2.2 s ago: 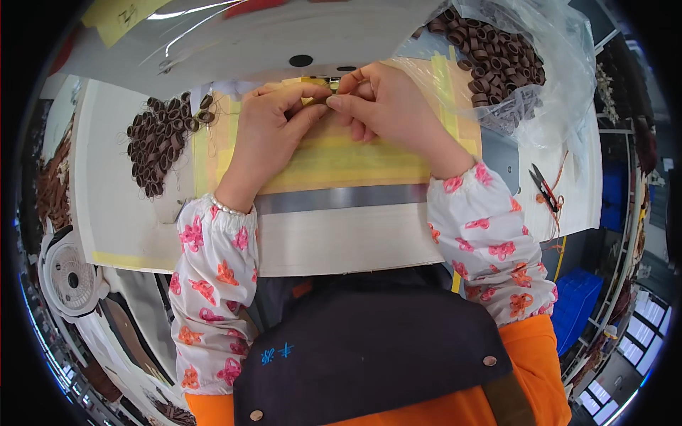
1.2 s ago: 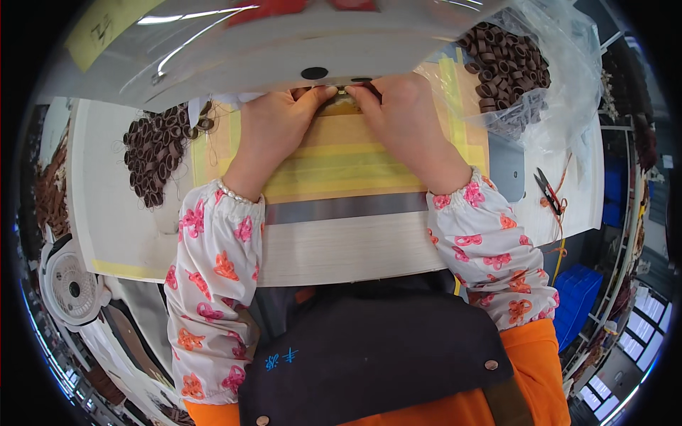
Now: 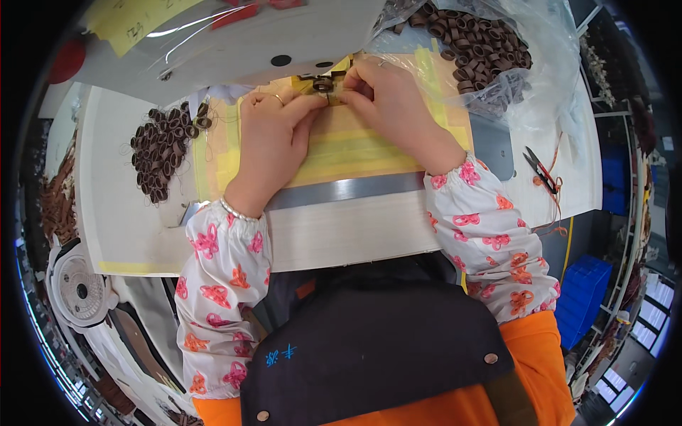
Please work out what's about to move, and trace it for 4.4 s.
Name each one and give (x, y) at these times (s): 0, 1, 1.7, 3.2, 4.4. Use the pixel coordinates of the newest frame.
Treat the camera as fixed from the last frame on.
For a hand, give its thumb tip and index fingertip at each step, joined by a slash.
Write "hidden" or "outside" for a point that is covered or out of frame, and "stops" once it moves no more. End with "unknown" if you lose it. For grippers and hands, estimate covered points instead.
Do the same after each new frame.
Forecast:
brown leather loop: (324, 85) (209, 145) stops
brown leather loop: hidden (417, 51) (343, 102) (325, 100) (324, 84)
left hand: (316, 111)/(317, 106) (299, 96)/(292, 89) (308, 110)/(310, 105) (322, 105)/(314, 98) (313, 85)/(305, 85)
right hand: (344, 92)/(352, 83) (414, 56)/(409, 43) (347, 104)/(340, 93) (335, 106)/(333, 96) (339, 83)/(350, 81)

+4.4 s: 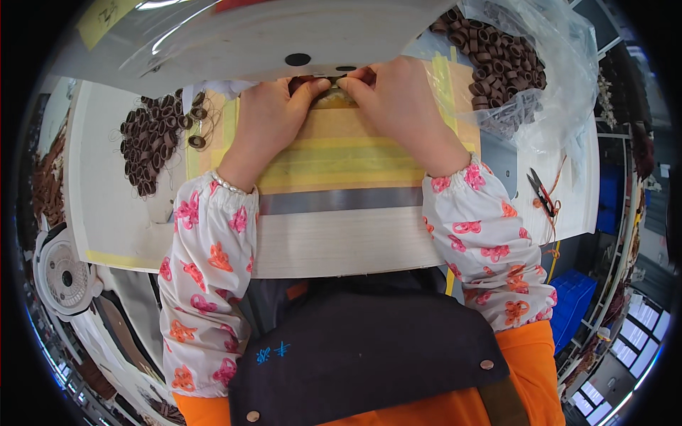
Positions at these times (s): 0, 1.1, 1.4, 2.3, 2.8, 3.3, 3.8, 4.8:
brown leather loop: (334, 82) (343, 157) (346, 184) (334, 84) (332, 83) (332, 81) (334, 80) (237, 124)
left hand: (322, 82)/(313, 81) (334, 143)/(339, 134) (335, 122)/(345, 113) (320, 86)/(313, 85) (323, 83)/(312, 86) (322, 83)/(310, 88) (320, 80)/(310, 82) (310, 94)/(302, 75)
right hand: (350, 82)/(362, 82) (333, 112)/(339, 105) (340, 182)/(340, 168) (347, 84)/(355, 84) (349, 84)/(358, 80) (347, 81)/(359, 81) (342, 83)/(352, 79) (452, 45)/(464, 46)

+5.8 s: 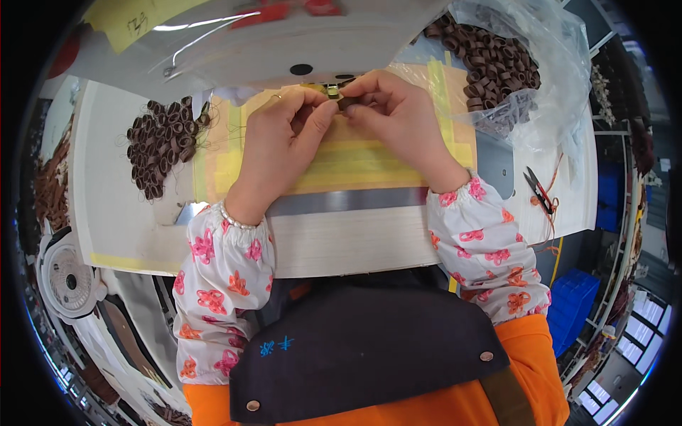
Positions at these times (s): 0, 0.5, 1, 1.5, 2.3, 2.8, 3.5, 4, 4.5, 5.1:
brown leather loop: (347, 103) (337, 107) (327, 111) (331, 95) (329, 91) (322, 90) (330, 108) (336, 121) (328, 102) (330, 94)
left hand: (327, 109)/(321, 104) (320, 126)/(311, 123) (324, 118)/(315, 106) (321, 99)/(311, 92) (319, 94)/(307, 93) (312, 92)/(300, 94) (313, 147)/(320, 140) (315, 121)/(316, 117) (322, 104)/(314, 101) (322, 95)/(308, 95)
right hand: (354, 112)/(347, 99) (326, 135)/(318, 116) (335, 114)/(343, 103) (340, 94)/(345, 86) (344, 90)/(357, 89) (339, 90)/(355, 88) (323, 115)/(334, 105) (344, 131)/(347, 122) (338, 103)/(349, 98) (346, 94)/(352, 89)

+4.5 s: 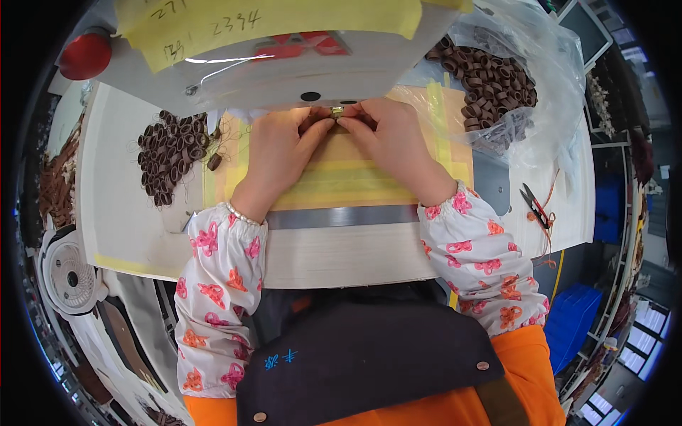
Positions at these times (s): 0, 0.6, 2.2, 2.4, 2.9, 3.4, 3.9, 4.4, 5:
brown leather loop: (214, 162) (214, 162) hidden (217, 146) hidden hidden hidden hidden hidden
brown leather loop: (336, 120) (338, 112) (217, 154) stops
brown leather loop: hidden hidden hidden hidden (486, 87) (422, 99) (337, 124) (341, 111) (340, 109)
left hand: (330, 122)/(323, 118) (330, 113)/(317, 112) (258, 140)/(246, 153) (242, 126)/(241, 128) (317, 116)/(303, 116) (339, 128)/(328, 129) (330, 130)/(327, 120) (331, 110)/(324, 108) (328, 109)/(318, 109)
right hand: (345, 121)/(356, 117) (353, 113)/(359, 108) (469, 86)/(468, 73) (496, 90)/(488, 76) (481, 88)/(479, 75) (343, 138)/(342, 121) (346, 133)/(351, 123) (351, 108)/(354, 103) (353, 110)/(365, 108)

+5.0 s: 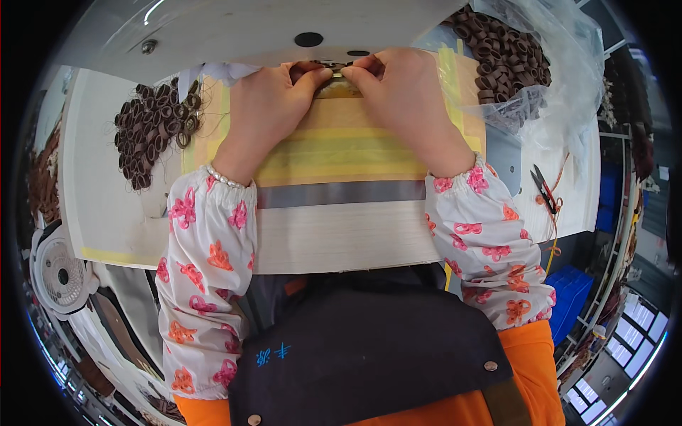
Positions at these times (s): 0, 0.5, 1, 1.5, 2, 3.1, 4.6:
brown leather loop: (337, 71) (335, 68) (332, 69) (343, 86) (354, 105) (335, 75) (330, 69)
left hand: (323, 71)/(311, 71) (321, 70)/(308, 70) (315, 70)/(301, 68) (337, 153)/(343, 148) (329, 106)/(331, 103) (324, 75)/(310, 81) (322, 72)/(304, 76)
right hand: (352, 73)/(366, 71) (351, 72)/(371, 70) (348, 75)/(367, 73) (343, 116)/(347, 108) (357, 111)/(351, 90) (352, 74)/(356, 71) (346, 70)/(355, 67)

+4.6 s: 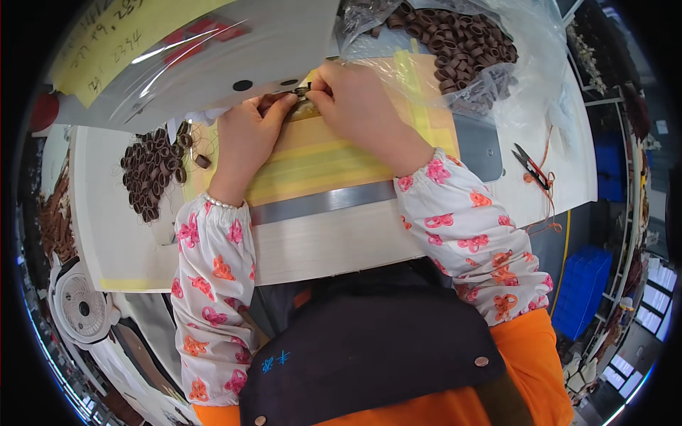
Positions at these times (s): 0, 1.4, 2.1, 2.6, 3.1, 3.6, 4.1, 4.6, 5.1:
brown leather loop: (302, 94) hidden (212, 150) stops
brown leather loop: hidden (391, 78) (320, 113) (313, 117) (303, 124) (304, 109) (305, 95) (303, 94) (298, 93)
left hand: (294, 98)/(281, 103) (286, 109)/(280, 108) (297, 124)/(296, 120) (303, 132)/(299, 121) (310, 134)/(302, 117) (301, 118)/(293, 113) (299, 98)/(290, 98) (291, 94)/(285, 95) (287, 98)/(279, 99)
right hand: (314, 92)/(322, 87) (403, 67)/(401, 56) (319, 119)/(311, 106) (317, 119)/(306, 108) (314, 127)/(312, 112) (312, 113)/(316, 98) (314, 92)/(318, 84) (314, 92)/(317, 89) (313, 92)/(326, 89)

